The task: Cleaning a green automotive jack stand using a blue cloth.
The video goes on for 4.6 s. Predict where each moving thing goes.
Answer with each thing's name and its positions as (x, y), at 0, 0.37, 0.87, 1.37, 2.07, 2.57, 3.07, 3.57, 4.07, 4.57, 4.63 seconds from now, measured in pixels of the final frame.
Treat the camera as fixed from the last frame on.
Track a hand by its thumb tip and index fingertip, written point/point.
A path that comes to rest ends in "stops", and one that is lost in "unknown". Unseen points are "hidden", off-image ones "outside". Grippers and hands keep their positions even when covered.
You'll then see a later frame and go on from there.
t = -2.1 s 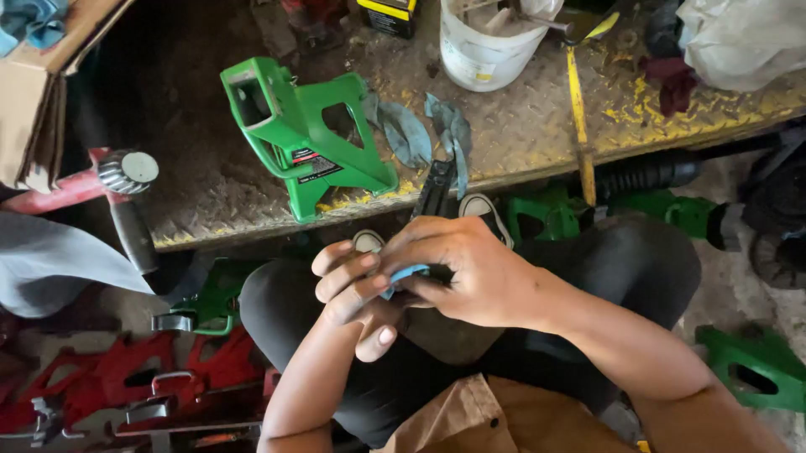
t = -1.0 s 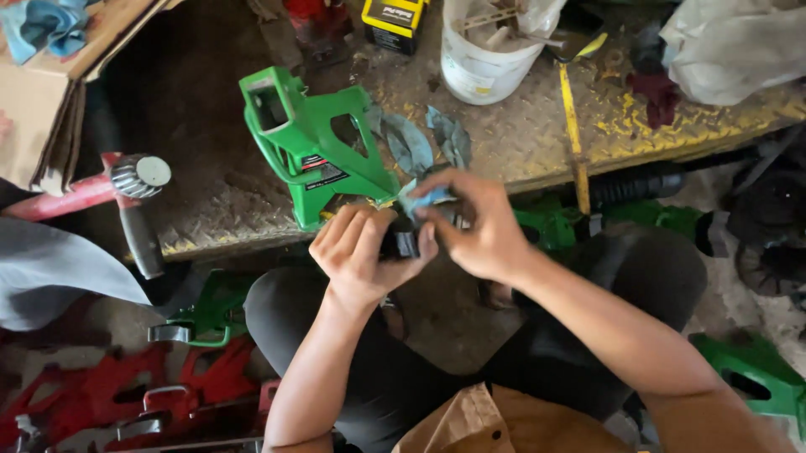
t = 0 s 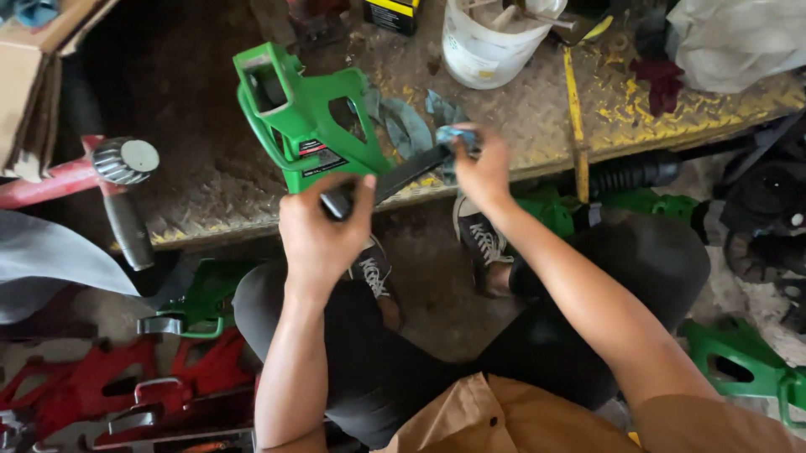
black toothed ratchet bar: (394, 180) (421, 140) (499, 167) (532, 164) (463, 125) (453, 110) (437, 151) (415, 197) (431, 199) (412, 178) (412, 178)
light blue cloth: (457, 138) (548, 54) (635, 88) (639, 54) (580, 40) (505, 65) (407, 157) (418, 149) (428, 183) (422, 192) (425, 200)
left hand: (370, 182)/(360, 180) (314, 176)/(329, 172) (388, 190)/(403, 188) (426, 210)/(465, 201) (373, 191)/(406, 158) (361, 182)/(395, 143) (384, 187)/(409, 163) (410, 174)/(416, 164) (407, 170)/(435, 160) (371, 169)/(433, 153) (367, 169)/(432, 154)
right hand: (452, 140)/(452, 130) (545, 70)/(550, 40) (618, 107)/(655, 101) (726, 50)/(709, 30) (558, 63)/(584, 22) (506, 110)/(490, 84) (431, 203)/(402, 177) (436, 203)/(409, 164) (450, 196)/(421, 168) (442, 210)/(413, 182) (445, 222)/(420, 188)

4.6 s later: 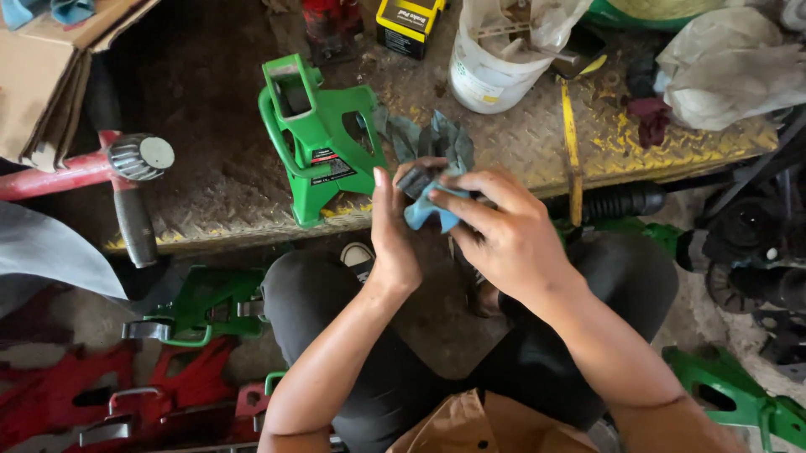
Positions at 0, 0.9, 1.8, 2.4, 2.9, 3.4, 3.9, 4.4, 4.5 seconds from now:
black toothed ratchet bar: (419, 185) (431, 190) (418, 178) (422, 189) (421, 185) (421, 179) (471, 194) (462, 214) (462, 207)
light blue cloth: (435, 205) (485, 204) (430, 194) (445, 165) (450, 149) (453, 149) (496, 135) (455, 162) (460, 141)
left hand: (377, 174)/(439, 164) (437, 190)/(448, 174) (387, 182)/(406, 164) (394, 190)/(414, 166) (387, 190)/(405, 165) (410, 198)/(401, 165) (487, 282)/(487, 214) (449, 298)/(474, 247) (450, 297)/(475, 242)
right hand: (452, 228)/(431, 193) (501, 209)/(489, 181) (434, 204)/(423, 185) (450, 175)/(441, 154) (449, 159)/(443, 140) (455, 159)/(444, 136) (493, 139)/(493, 124) (469, 156)/(462, 147) (465, 155)/(461, 146)

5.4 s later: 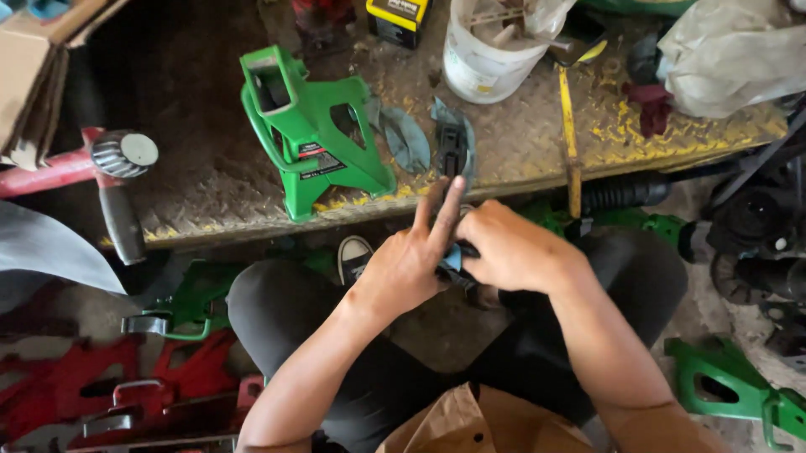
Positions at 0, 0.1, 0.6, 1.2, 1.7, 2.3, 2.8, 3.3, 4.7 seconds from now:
black toothed ratchet bar: (450, 208) (451, 202) (430, 190) (442, 194) (415, 180) (417, 182) (422, 163) (397, 164) (416, 148)
light blue cloth: (455, 257) (458, 247) (458, 176) (450, 179) (434, 174) (418, 180) (484, 147) (437, 180) (469, 129)
left hand: (431, 273)/(448, 175) (442, 272)/(446, 175) (462, 204)/(380, 107) (457, 211)/(398, 119) (436, 178)/(406, 109) (455, 200)/(430, 124) (438, 169)/(420, 124) (389, 147)/(386, 127) (424, 169)/(404, 143)
right hand: (466, 261)/(450, 247) (472, 254)/(452, 235) (457, 215)/(469, 167) (466, 204)/(454, 184) (456, 180)/(444, 163) (445, 190)/(429, 165) (476, 156)/(480, 150) (430, 178)/(434, 165) (461, 136)/(479, 102)

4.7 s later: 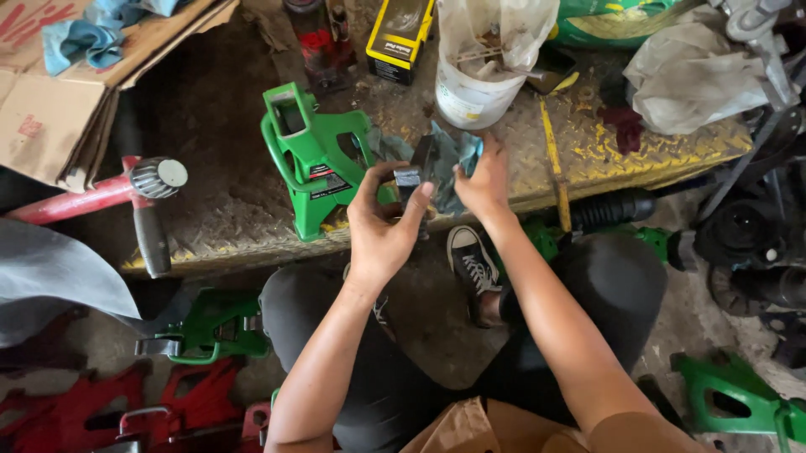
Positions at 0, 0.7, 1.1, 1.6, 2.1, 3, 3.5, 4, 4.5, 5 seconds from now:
black toothed ratchet bar: (417, 170) (453, 197) (492, 148) (525, 136) (493, 141) (453, 150) (449, 150) (475, 171) stops
light blue cloth: (463, 154) (446, 143) (446, 143) (459, 128) (434, 108) (394, 118) (407, 121) (416, 116) (375, 124) (321, 144)
left hand: (424, 188)/(406, 166) (472, 220)/(436, 165) (443, 190)/(416, 154) (471, 156)/(459, 124) (439, 114)/(431, 96) (405, 119)/(398, 102) (415, 122)/(406, 105) (415, 128)/(408, 107) (352, 125)/(356, 110) (325, 154)/(314, 138)
right hand: (456, 163)/(472, 132) (423, 180)/(433, 174) (486, 169)/(499, 138) (496, 146)/(512, 142) (478, 163)/(491, 142) (462, 169)/(475, 148) (455, 169)/(461, 146) (429, 126)/(426, 106) (397, 124)/(375, 121) (344, 147)/(338, 124)

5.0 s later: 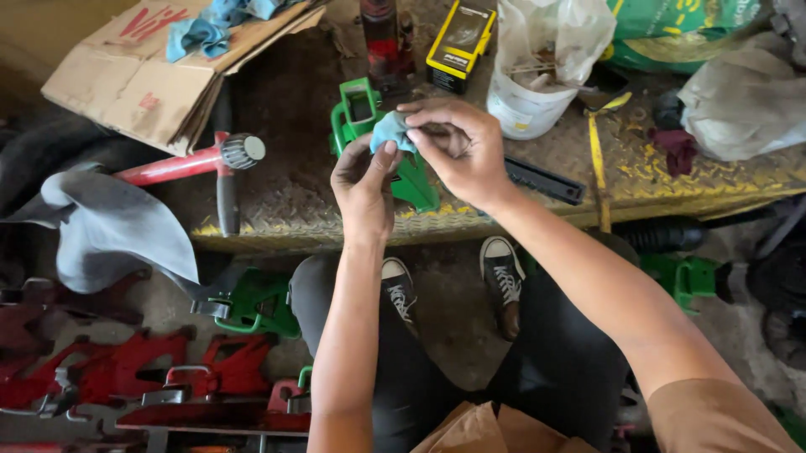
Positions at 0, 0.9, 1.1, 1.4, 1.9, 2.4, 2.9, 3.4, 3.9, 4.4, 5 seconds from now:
light blue cloth: (393, 132) (405, 134) (398, 131) (417, 111) (410, 141) (398, 170) (442, 111) (433, 156) (490, 114) (490, 104) (537, 77)
green jack stand base: (375, 145) (383, 161) (376, 159) (395, 143) (406, 141) (407, 157) (437, 193) (469, 229) (441, 195) (446, 176) (471, 182)
left hand: (388, 148)/(381, 134) (389, 113)/(368, 92) (377, 128)/(355, 101) (353, 141)/(323, 117) (360, 140)/(335, 121) (375, 177)/(334, 148) (457, 230)/(402, 204) (473, 251)/(459, 218) (408, 202)/(379, 173) (408, 174)/(375, 150) (505, 298)/(497, 316)
right hand: (409, 140)/(408, 118) (400, 137)/(394, 116) (396, 141)/(389, 116) (414, 122)/(406, 97) (410, 149)/(390, 126) (408, 174)/(385, 157) (443, 129)/(429, 112) (442, 160)/(428, 148) (491, 110)/(487, 92) (485, 101)/(487, 93) (560, 53)/(563, 48)

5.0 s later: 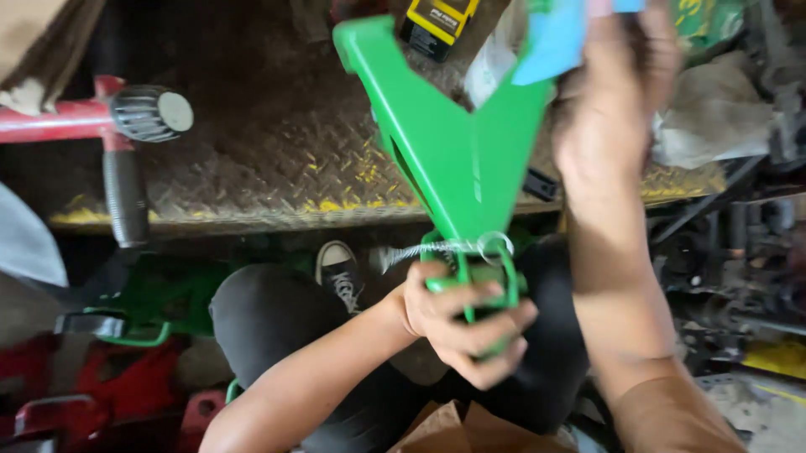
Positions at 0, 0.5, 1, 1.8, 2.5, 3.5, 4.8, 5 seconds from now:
light blue cloth: (560, 38) (750, 164) (466, 58) (430, 93) (426, 104) (461, 123) (439, 102) (371, 155)
green jack stand base: (463, 164) (531, 222) (447, 172) (392, 179) (384, 167) (373, 156) (382, 161) (387, 144)
left hand: (506, 311)/(507, 340) (520, 380)/(525, 390) (467, 263)/(441, 239) (332, 168)/(295, 146) (322, 146)/(285, 131) (274, 137)/(248, 123) (286, 132)/(263, 121) (283, 130)/(259, 123)
right hand: (606, 11)/(608, 4) (696, 75)/(710, 38) (471, 43)/(477, 28) (427, 92)/(425, 73) (443, 116)/(414, 93) (471, 116)/(458, 93) (438, 110)/(427, 83) (383, 169)/(359, 145)

